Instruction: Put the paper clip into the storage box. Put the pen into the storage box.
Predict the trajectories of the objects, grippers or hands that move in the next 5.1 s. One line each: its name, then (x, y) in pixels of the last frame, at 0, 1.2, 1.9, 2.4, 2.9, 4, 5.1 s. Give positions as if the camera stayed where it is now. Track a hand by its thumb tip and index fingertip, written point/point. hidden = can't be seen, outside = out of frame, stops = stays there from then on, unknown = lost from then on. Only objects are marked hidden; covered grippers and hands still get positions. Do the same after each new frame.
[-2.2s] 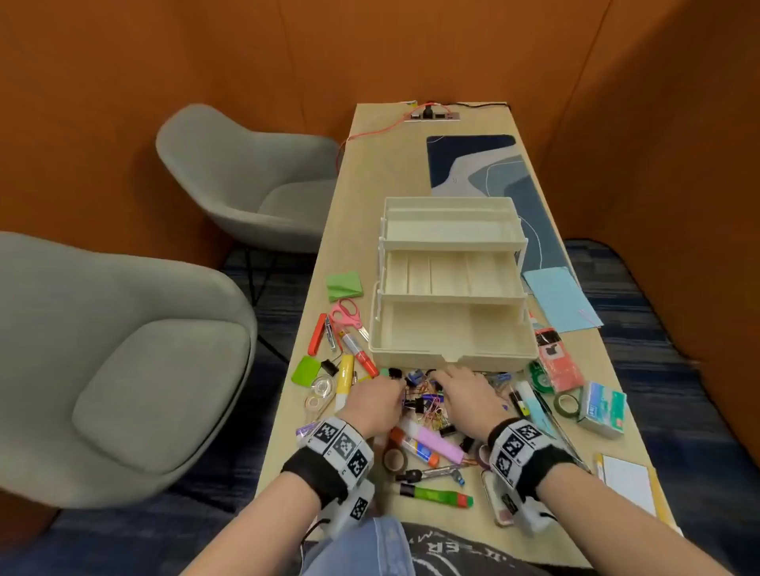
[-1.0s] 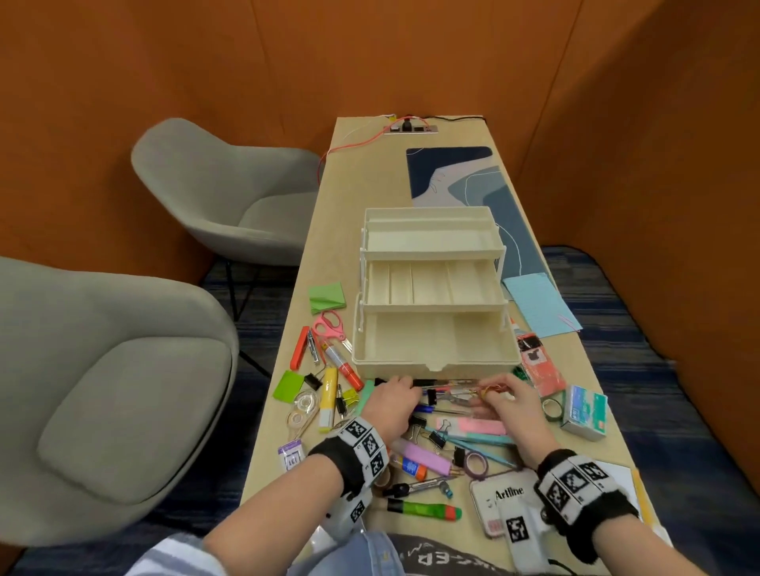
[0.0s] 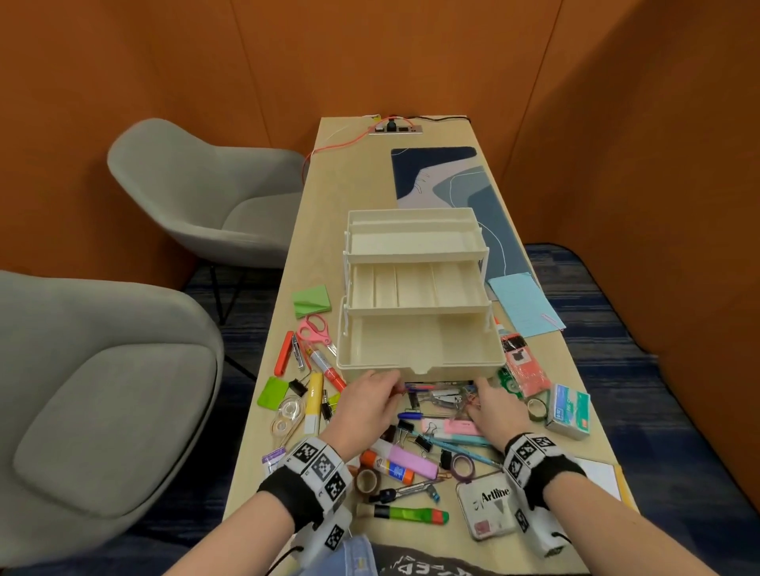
bunch of colored paper clips: hidden (479, 345) (385, 293) stops
left hand: (401, 391)/(403, 390) (382, 254)/(379, 250) (337, 282)/(346, 276) (339, 296)/(348, 293) (386, 398)/(393, 401) (386, 404)/(405, 387) (407, 408)/(416, 397)
right hand: (469, 401)/(476, 388) (488, 343)/(487, 351) (397, 283)/(390, 281) (398, 270)/(387, 268) (477, 404)/(470, 413) (472, 410)/(460, 386) (471, 399)/(457, 386)

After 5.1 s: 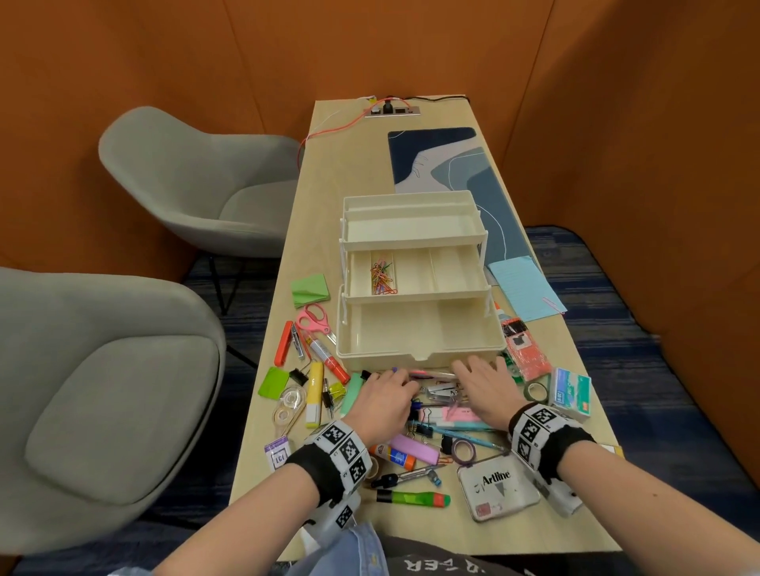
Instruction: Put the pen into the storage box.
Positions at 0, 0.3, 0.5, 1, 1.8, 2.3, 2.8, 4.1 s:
bunch of ballpoint pens: (432, 375) (441, 374) (453, 378) (483, 377) (505, 370) (525, 361) (539, 347) (415, 196)
light blue pen: (463, 437) (463, 437) (463, 437) (463, 437) (463, 437) (481, 442) (506, 439) (316, 188)
clear pen with blue cap: hidden hidden hidden hidden hidden (481, 428) hidden (356, 178)
left hand: (408, 395)/(416, 384) (404, 399)/(412, 385) (412, 403)/(417, 388) (413, 402)/(421, 387) (394, 401)/(411, 386) (468, 425)/(460, 413) (481, 433)/(476, 417) (323, 179)/(316, 172)
right hand: (471, 385)/(457, 372) (477, 384)/(463, 374) (485, 386)/(477, 383) (491, 407)/(501, 422) (517, 408)/(511, 419) (530, 415)/(529, 428) (545, 398)/(536, 411) (453, 193)/(443, 192)

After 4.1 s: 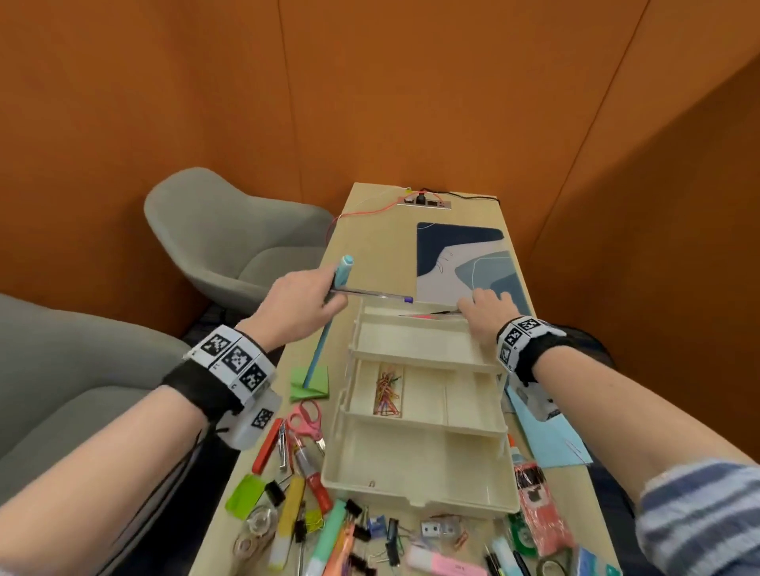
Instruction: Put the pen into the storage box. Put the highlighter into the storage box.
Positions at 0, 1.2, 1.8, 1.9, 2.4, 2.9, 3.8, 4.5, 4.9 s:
light blue pen: (329, 318) (465, 296) (431, 319) stops
clear pen with blue cap: (376, 295) (469, 309) (497, 316) (476, 311) (428, 313) (444, 314) stops
left hand: (342, 292)/(336, 282) (457, 295)/(453, 290) (442, 303)/(443, 294) (409, 291)/(417, 288) (381, 307)/(384, 308) (395, 303)/(391, 298) (413, 321)/(415, 311) outside outside
right hand: (476, 312)/(466, 307) (482, 317)/(476, 325) (529, 326)/(522, 335) (511, 313)/(502, 319) (481, 312)/(464, 300) (506, 325)/(492, 302) (528, 428)/(512, 404) (578, 570)/(565, 565) outside

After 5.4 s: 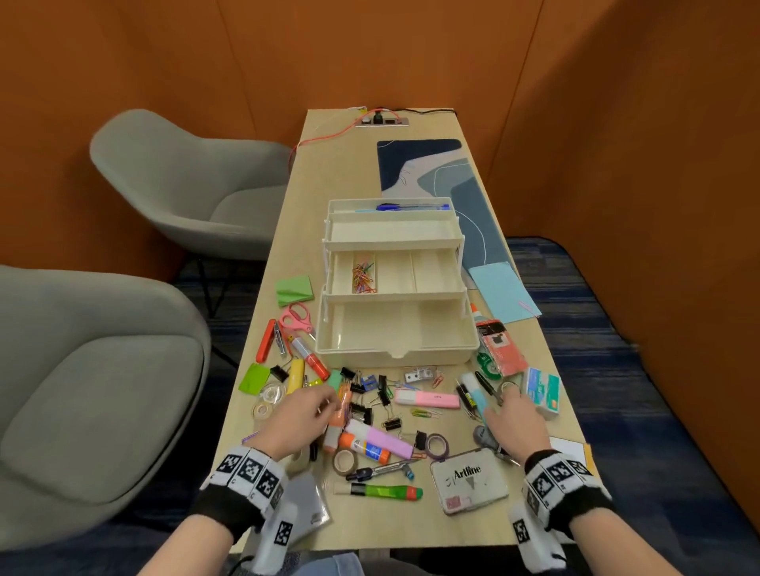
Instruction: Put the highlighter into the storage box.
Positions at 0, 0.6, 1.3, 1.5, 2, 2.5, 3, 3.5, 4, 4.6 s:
black pen: (487, 386) (486, 393) (452, 223) (428, 217) (441, 201) (398, 199) stops
light blue highlighter: (476, 393) (482, 392) (439, 226) (418, 225) (424, 239) stops
purple highlighter: (380, 438) (389, 444) (401, 397) (377, 299) (374, 232) (372, 238) (381, 239) (378, 237) (366, 239) (366, 239)
pink highlighter: (427, 399) (427, 399) (427, 399) (427, 399) (427, 399) (427, 399) (427, 399) (427, 399) (415, 397) (425, 379)
left hand: (336, 402)/(339, 409) (389, 435)/(385, 422) (389, 407)/(392, 391) (375, 303)/(377, 288) (363, 229)/(366, 225) (357, 229)/(365, 225) (375, 230)/(379, 230) (369, 242)/(377, 227) (350, 394)/(347, 387) (347, 407)/(353, 379)
right hand: (489, 405)/(500, 403) (482, 405)/(495, 407) (450, 235)/(458, 225) (430, 228)/(435, 217) (456, 204)/(443, 200) (416, 188)/(407, 193) (393, 234)/(395, 237) (417, 259)/(409, 244) (438, 438)/(423, 409) (430, 391)/(424, 378)

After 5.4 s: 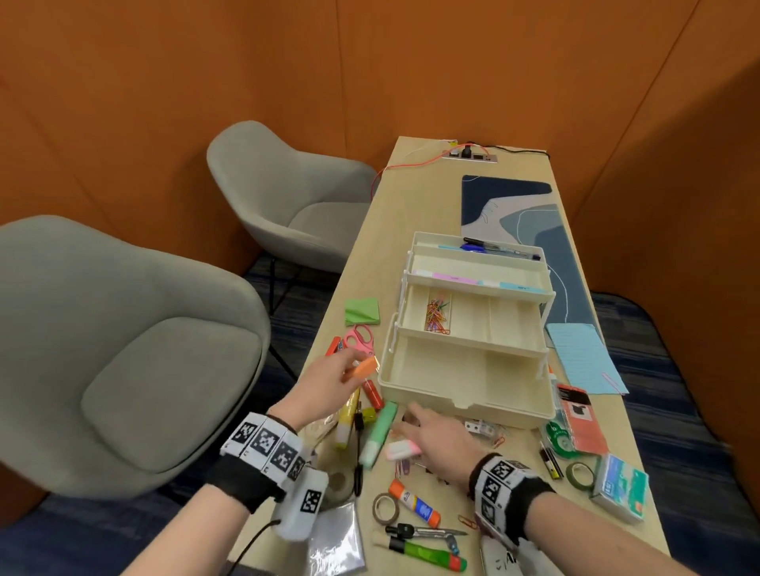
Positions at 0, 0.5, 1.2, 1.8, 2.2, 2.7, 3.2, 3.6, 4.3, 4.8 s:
pink highlighter: (405, 449) (381, 453) (526, 249) (509, 255) (489, 259) (506, 266) stops
orange highlighter: (360, 369) (356, 343) (459, 260) (455, 270) (448, 269) stops
green highlighter: (379, 433) (429, 367) (509, 261) (502, 278) (508, 276) stops
yellow highlighter: (347, 417) (347, 417) (347, 417) (347, 417) (347, 417) (351, 400) (362, 396) (362, 347) (458, 260) (457, 258)
left hand: (374, 368)/(373, 356) (356, 341)/(371, 334) (446, 267)/(460, 252) (442, 260)/(448, 263) (413, 251)/(425, 241) (353, 390)/(345, 382) (363, 408)/(353, 368) (372, 347)/(364, 338) (444, 254)/(455, 247) (442, 253)/(451, 247)
right hand: (415, 445)/(391, 422) (400, 448)/(386, 439) (523, 259)/(523, 265) (506, 266)/(508, 263) (498, 256)/(487, 245) (488, 317)/(477, 298) (500, 463)/(484, 448) (492, 466)/(476, 457) (484, 458)/(484, 465) (486, 465)/(474, 463)

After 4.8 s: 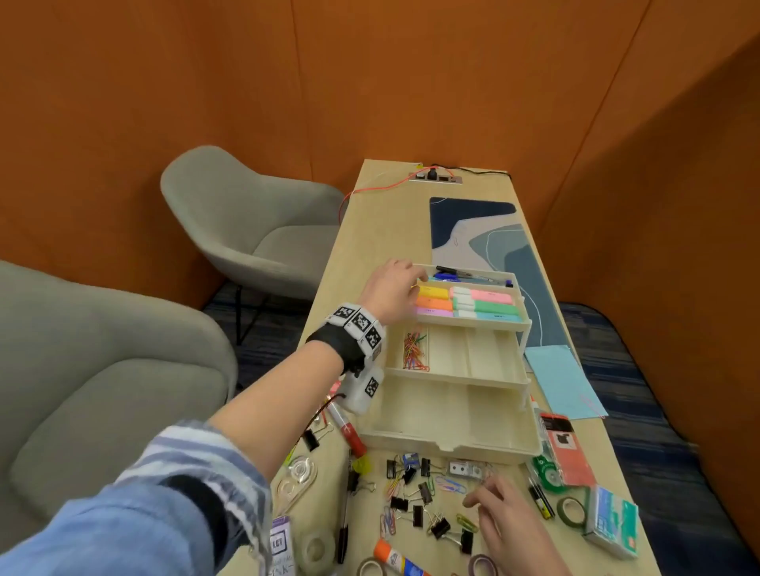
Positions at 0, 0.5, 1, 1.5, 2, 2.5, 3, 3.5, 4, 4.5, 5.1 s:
slim black-capped pen: (346, 520) (344, 507) (337, 476) (371, 477) outside (354, 551) (396, 388) (429, 261) (484, 278) (474, 276) (474, 276)
orange and blue glue stick: (400, 561) (400, 561) (400, 561) (400, 561) (400, 561) (406, 540) (409, 539) (409, 539) hidden hidden hidden
left hand: (416, 288)/(425, 281) (355, 494)/(337, 494) (351, 464)/(337, 484) (371, 491)/(367, 504) outside outside/(323, 562) (317, 422)/(317, 425) (399, 265)/(416, 254) (463, 269)/(468, 267) (428, 271)/(429, 261) (436, 283)/(433, 277)
right hand: (476, 515)/(464, 514) (500, 529)/(481, 524) outside outside outside outside (443, 532)/(437, 518) (473, 572)/(472, 522) (515, 359)/(507, 345) (490, 285)/(494, 283) (488, 288)/(500, 274)

